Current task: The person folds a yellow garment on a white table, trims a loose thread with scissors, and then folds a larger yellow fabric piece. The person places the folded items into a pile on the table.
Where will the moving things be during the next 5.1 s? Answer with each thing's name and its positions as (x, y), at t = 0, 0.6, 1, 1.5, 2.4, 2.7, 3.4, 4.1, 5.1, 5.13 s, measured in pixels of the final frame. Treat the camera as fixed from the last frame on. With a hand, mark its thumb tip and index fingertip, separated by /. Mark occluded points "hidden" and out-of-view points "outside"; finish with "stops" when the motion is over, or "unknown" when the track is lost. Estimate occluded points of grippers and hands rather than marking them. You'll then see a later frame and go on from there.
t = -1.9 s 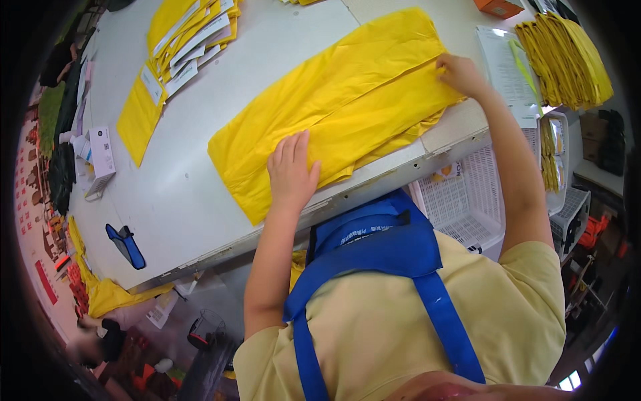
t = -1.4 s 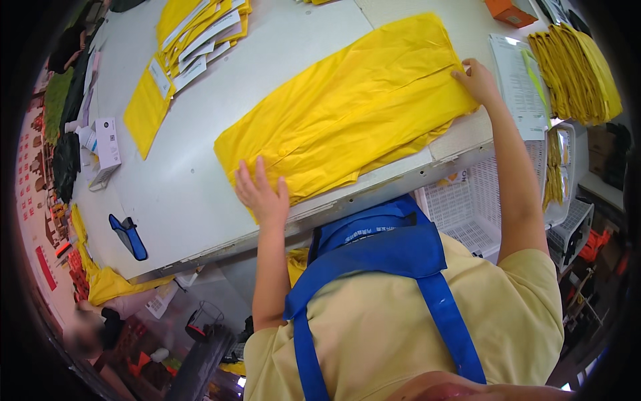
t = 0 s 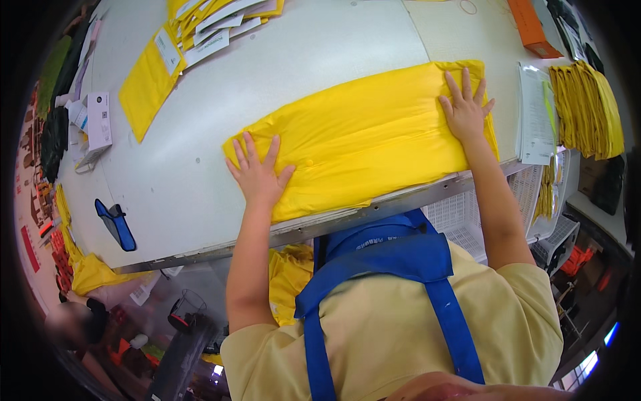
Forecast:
yellow garment: (361, 138) (359, 149) (465, 122) (437, 112) (418, 110) (364, 107) (345, 119) (313, 148) (276, 100) (273, 101)
yellow fabric pouch with white label: (151, 82) (151, 82) (151, 82) (151, 82) (151, 82) (151, 82) (151, 82) (151, 82) (217, 167) (220, 175)
left hand: (292, 162)/(275, 136) (240, 189)/(237, 168) (479, 145)/(466, 91) (389, 142)/(382, 129) (319, 136)/(358, 124) (320, 156)/(338, 131) (335, 158)/(315, 145) (339, 178)/(351, 174) (244, 222)/(245, 208) (246, 225)/(245, 211)
right hand: (440, 95)/(446, 73) (356, 133)/(357, 106) unknown

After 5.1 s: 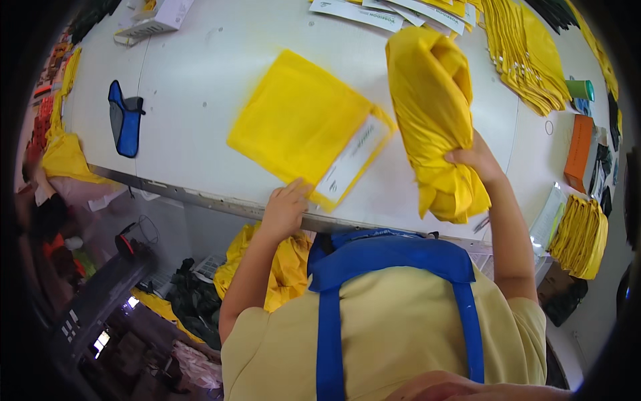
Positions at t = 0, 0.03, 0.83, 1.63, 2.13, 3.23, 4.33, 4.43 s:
yellow garment: (436, 122) (433, 121) (418, 151) (369, 212) (366, 186) (391, 239) (375, 176) (378, 174)
yellow fabric pouch with white label: (311, 128) (312, 139) (303, 213) (298, 157) (294, 154) (316, 158) (290, 136) (289, 139)
left hand: (304, 195)/(311, 182) (308, 199)/(313, 186) (394, 249)/(402, 246) (319, 198)/(316, 186) (308, 206)/(314, 190) (347, 235)/(352, 212) (303, 204)/(304, 191) (314, 206)/(310, 197)
right hand: (450, 157)/(440, 123) (447, 156)/(436, 123) (415, 187)/(413, 146) (409, 232)/(398, 201) (408, 207)/(403, 163) (432, 249)/(416, 214) (410, 199)/(407, 157) (412, 197)/(412, 155)

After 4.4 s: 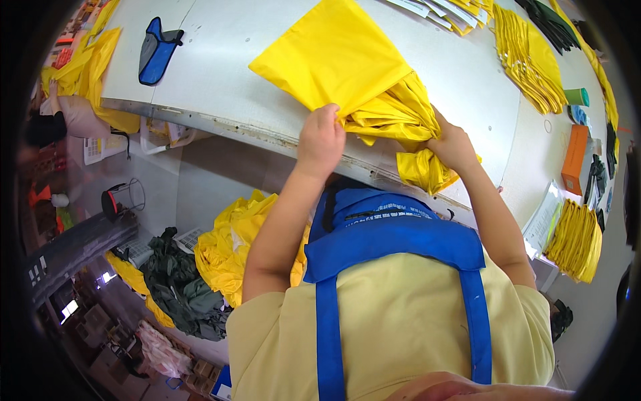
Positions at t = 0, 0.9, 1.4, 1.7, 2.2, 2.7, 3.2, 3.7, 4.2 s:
yellow garment: (399, 118) (408, 143) (411, 126) (419, 136) (424, 143) (413, 153) (407, 153) (399, 160) (390, 174)
yellow fabric pouch with white label: (333, 55) (387, 55) (400, 49) (426, 63) (423, 66) (408, 81) (404, 82) (388, 95) (376, 102)
left hand: (338, 125)/(338, 111) (375, 125)/(380, 110) (392, 127)/(385, 99) (394, 140)/(394, 120) (406, 144)/(405, 113) (406, 186)/(396, 163) (385, 113)/(402, 112) (358, 134)/(396, 136) (370, 154)/(392, 156)
right hand: (429, 142)/(431, 105) (421, 127)/(430, 108) (422, 120)/(443, 99) (431, 107)/(446, 98) (430, 117)/(447, 104) (422, 128)/(435, 111) (418, 126)/(428, 106) (417, 114)/(412, 105) (369, 133)/(371, 117)

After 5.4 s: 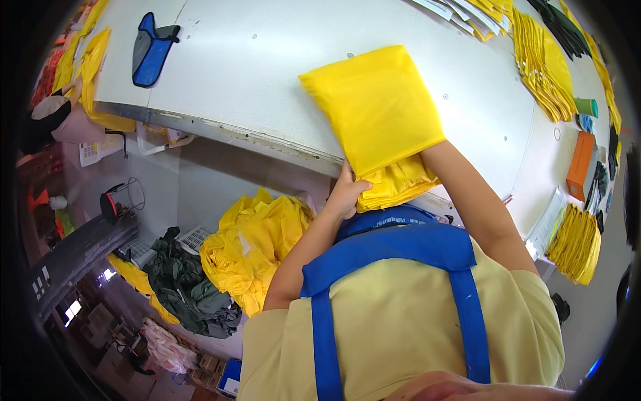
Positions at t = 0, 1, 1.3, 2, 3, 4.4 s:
yellow garment: (396, 178) (387, 178) (372, 165) (423, 158) (440, 172) (448, 177)
yellow fabric pouch with white label: (376, 108) (382, 102) (391, 112) (449, 180) (468, 187) (476, 197)
left hand: (373, 184)/(367, 153) (370, 179)/(359, 152) (335, 150)/(345, 116) (406, 155)/(399, 132) (427, 147)/(434, 152) (440, 170)/(433, 169)
right hand: (371, 114)/(375, 91) (384, 152)/(386, 131) (429, 120)/(438, 93) (432, 132)/(429, 108) (454, 145)/(447, 127) (467, 147)/(469, 138)

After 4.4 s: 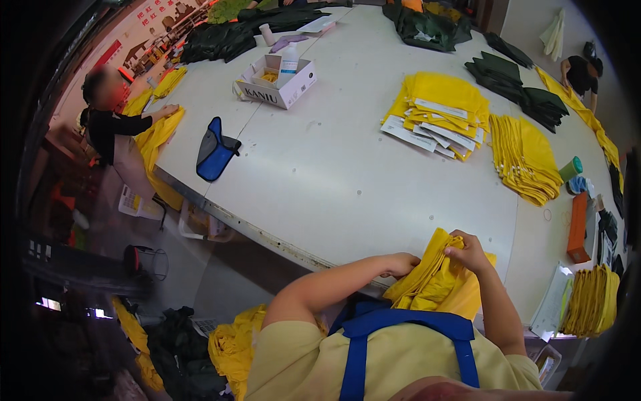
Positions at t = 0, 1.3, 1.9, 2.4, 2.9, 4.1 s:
yellow garment: (433, 279) (431, 276) (424, 271) (425, 278) (413, 276) (422, 254)
yellow fabric pouch with white label: (459, 291) (458, 289) (456, 282) (457, 275) (451, 269) (450, 256)
left hand: (426, 274)/(423, 277) (430, 262)/(427, 261) (425, 232)/(422, 234) (424, 245)/(424, 241) (392, 258)/(395, 258) (407, 244)/(404, 244)
right hand: (443, 251)/(447, 244) (446, 247)/(447, 237) (439, 250)/(440, 238) (434, 238)/(443, 229) (426, 250)/(431, 231) (412, 289)/(407, 271)

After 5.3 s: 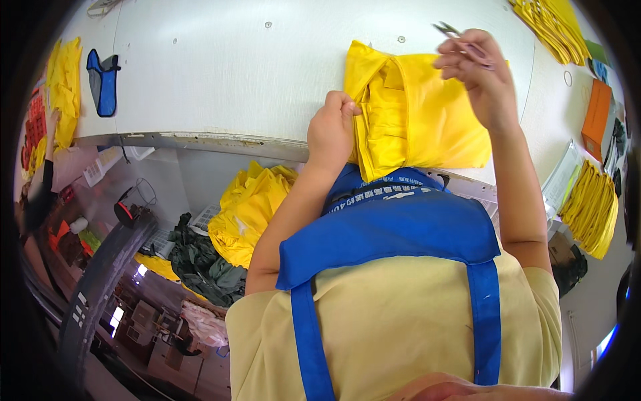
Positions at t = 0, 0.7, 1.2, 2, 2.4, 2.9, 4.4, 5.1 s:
yellow garment: (385, 115) (395, 136) (399, 136) (397, 135) (397, 135) (397, 135) (411, 101) (392, 97)
yellow fabric pouch with white label: (426, 112) (436, 106) (440, 107) (438, 110) (438, 110) (438, 108) (444, 87) (441, 99)
pink thread snips: (465, 46) (386, 82) (396, 83) (396, 97) (390, 107) (388, 111) (539, 85) (539, 85)
left hand: (353, 105)/(350, 104) (385, 143)/(384, 131) (380, 131)/(374, 122) (381, 117)/(377, 116) (380, 118)/(376, 118) (380, 118)/(377, 118) (399, 83)/(404, 82) (368, 90)/(368, 89)
right hand: (467, 60)/(461, 46) (385, 100)/(393, 85) (391, 106)/(398, 91) (403, 100)/(398, 87) (406, 110)/(401, 105) (403, 114)/(400, 111) (421, 101)/(419, 86) (399, 121)/(386, 97)

